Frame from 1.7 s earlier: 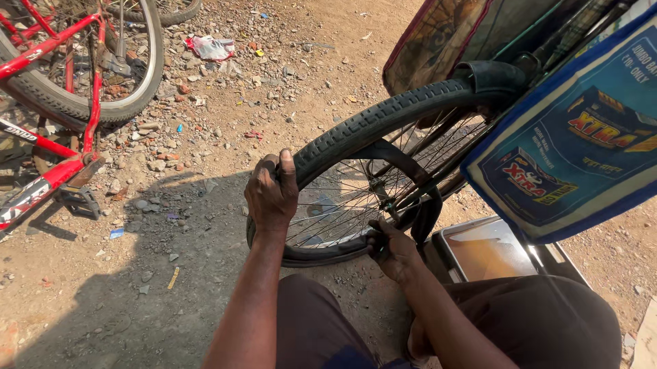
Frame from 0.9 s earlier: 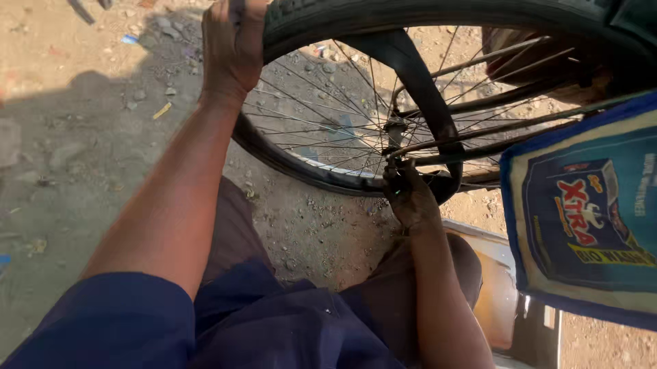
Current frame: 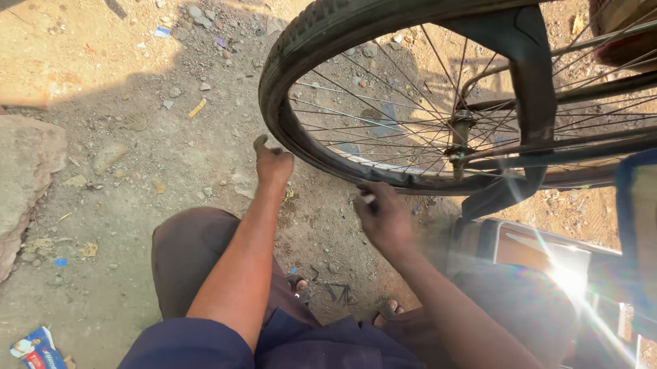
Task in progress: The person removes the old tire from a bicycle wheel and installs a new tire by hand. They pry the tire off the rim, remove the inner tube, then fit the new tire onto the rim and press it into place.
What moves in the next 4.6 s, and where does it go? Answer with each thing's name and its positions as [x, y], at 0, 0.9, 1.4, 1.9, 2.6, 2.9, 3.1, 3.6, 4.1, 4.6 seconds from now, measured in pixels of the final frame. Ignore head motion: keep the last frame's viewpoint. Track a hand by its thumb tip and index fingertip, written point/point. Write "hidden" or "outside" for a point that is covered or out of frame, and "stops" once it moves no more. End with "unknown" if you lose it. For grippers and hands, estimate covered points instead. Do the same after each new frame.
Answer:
spoked bicycle wheel with black tire: [457, 113] [444, 126] [427, 124] [460, 132] [439, 129] [434, 126] [435, 128] [447, 124] [450, 116] [470, 124]
black rubber inner tube: [534, 108] [418, 183] [409, 186] [410, 184] [404, 185] [408, 183] [412, 183] [418, 182] [519, 151] [494, 194]
left hand: [286, 159]/[264, 136] [288, 157]/[281, 141] [282, 159]/[277, 143] [266, 145]/[223, 103] [258, 133]/[232, 115] [255, 133]/[240, 116] [257, 132]/[238, 117] [274, 127]/[252, 79] [301, 136]/[285, 128] [328, 86]/[281, 71]
right hand: [356, 200]/[363, 187] [357, 151]/[363, 144] [309, 183]/[307, 152] [300, 178]/[275, 160] [280, 171]/[264, 146] [278, 172]/[269, 146] [286, 170]/[271, 145] [316, 172]/[313, 155] [511, 168]/[478, 163] [525, 176]/[493, 173]

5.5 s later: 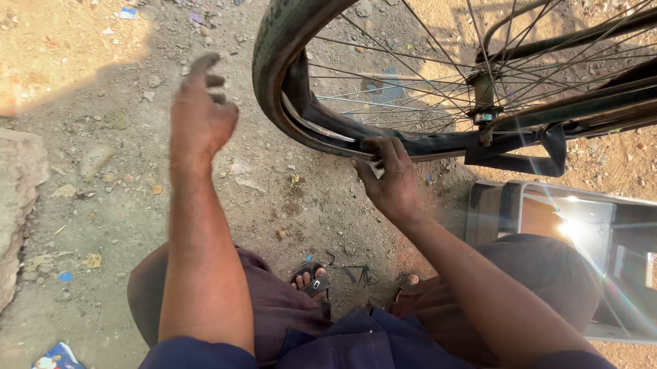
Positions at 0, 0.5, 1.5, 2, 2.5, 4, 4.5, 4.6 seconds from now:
spoked bicycle wheel with black tire: [477, 82] [477, 76] [455, 92] [473, 85] [476, 82] [463, 79] [473, 81] [475, 78]
black rubber inner tube: [436, 144] [431, 146] [409, 145] [419, 141] [445, 145] [409, 143] [404, 150] [406, 147]
left hand: [241, 105]/[222, 56] [302, 82]/[264, 65] [296, 118]/[267, 103] [298, 120]/[272, 113] [299, 130]/[273, 111] [296, 135]/[271, 118] [286, 132]/[243, 109] [279, 124]/[235, 104]
right hand: [353, 161]/[367, 142] [351, 94]/[343, 74] [330, 123]/[326, 99] [292, 137]/[274, 121] [357, 124]/[346, 102] [339, 147]/[335, 129] [326, 168]/[310, 138] [324, 166]/[308, 135]

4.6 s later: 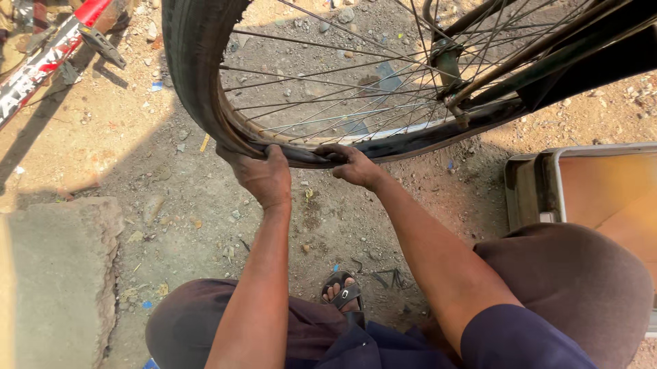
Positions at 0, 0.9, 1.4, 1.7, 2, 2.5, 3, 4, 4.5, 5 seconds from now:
spoked bicycle wheel with black tire: [431, 56] [437, 51] [447, 51] [448, 48] [444, 54] [383, 74] [403, 69] [412, 60] [401, 68] [393, 68]
black rubber inner tube: [416, 138] [415, 142] [344, 165] [367, 160] [385, 169] [352, 160] [423, 134] [409, 165] [447, 146] [480, 123]
left hand: [270, 148]/[228, 140] [263, 134]/[243, 118] [265, 115]/[256, 103] [266, 116]/[262, 118] [269, 122]/[259, 121] [295, 63]/[234, 54] [204, 115]/[191, 66] [226, 83]/[194, 47] [226, 95]/[214, 61] [193, 109]/[201, 60]
right hand: [327, 177]/[308, 150] [299, 177]/[274, 144] outside outside outside [548, 47]/outside [555, 91]/[504, 106] [440, 142]/[445, 138] outside outside

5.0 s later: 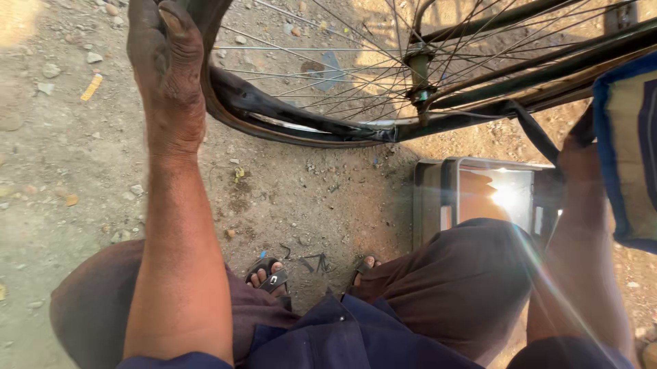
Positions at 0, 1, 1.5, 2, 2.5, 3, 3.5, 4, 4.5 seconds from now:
spoked bicycle wheel with black tire: [416, 62] [387, 66] [370, 71] [343, 74] [326, 75] [318, 76] [318, 75] [327, 73] [341, 73]
black rubber inner tube: [411, 130] [345, 131] [314, 126] [309, 123] [300, 121] [290, 123] [295, 122] [303, 123] [305, 132]
left hand: [179, 37]/outside [220, 100]/[145, 59] [187, 69]/[140, 42] [177, 55]/[128, 8] [166, 45]/[118, 2] [184, 61]/[124, 29] [177, 62]/[115, 28] [174, 69]/[110, 25] [187, 84]/[120, 36]
right hand: [553, 141]/[553, 132] [298, 100]/[289, 100] [206, 125]/[217, 99] [238, 129]/[238, 115] [227, 118]/[222, 97] [201, 124]/[187, 92] [213, 119]/[198, 96] [211, 123]/[216, 106] [209, 145]/[205, 108]

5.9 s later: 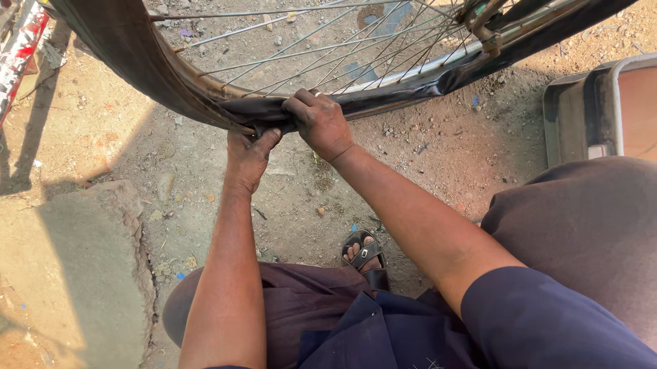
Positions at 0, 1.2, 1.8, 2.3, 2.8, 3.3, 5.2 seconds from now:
spoked bicycle wheel with black tire: [400, 21] [407, 8] [407, 9] outside outside outside outside
black rubber inner tube: [390, 98] [411, 91] [409, 88] [419, 83] [454, 82] [438, 81] [470, 60]
left hand: [276, 132]/[267, 114] [273, 117]/[252, 103] [270, 119]/[254, 107] [262, 108]/[223, 92] [252, 104]/[216, 93] [246, 99]/[219, 74] outside
right hand: [296, 119]/[286, 106] [323, 124]/[313, 101] [331, 132]/[308, 115] [301, 138]/[280, 108] [249, 125]/[198, 82] [279, 116]/[268, 102] [253, 122]/[255, 84]

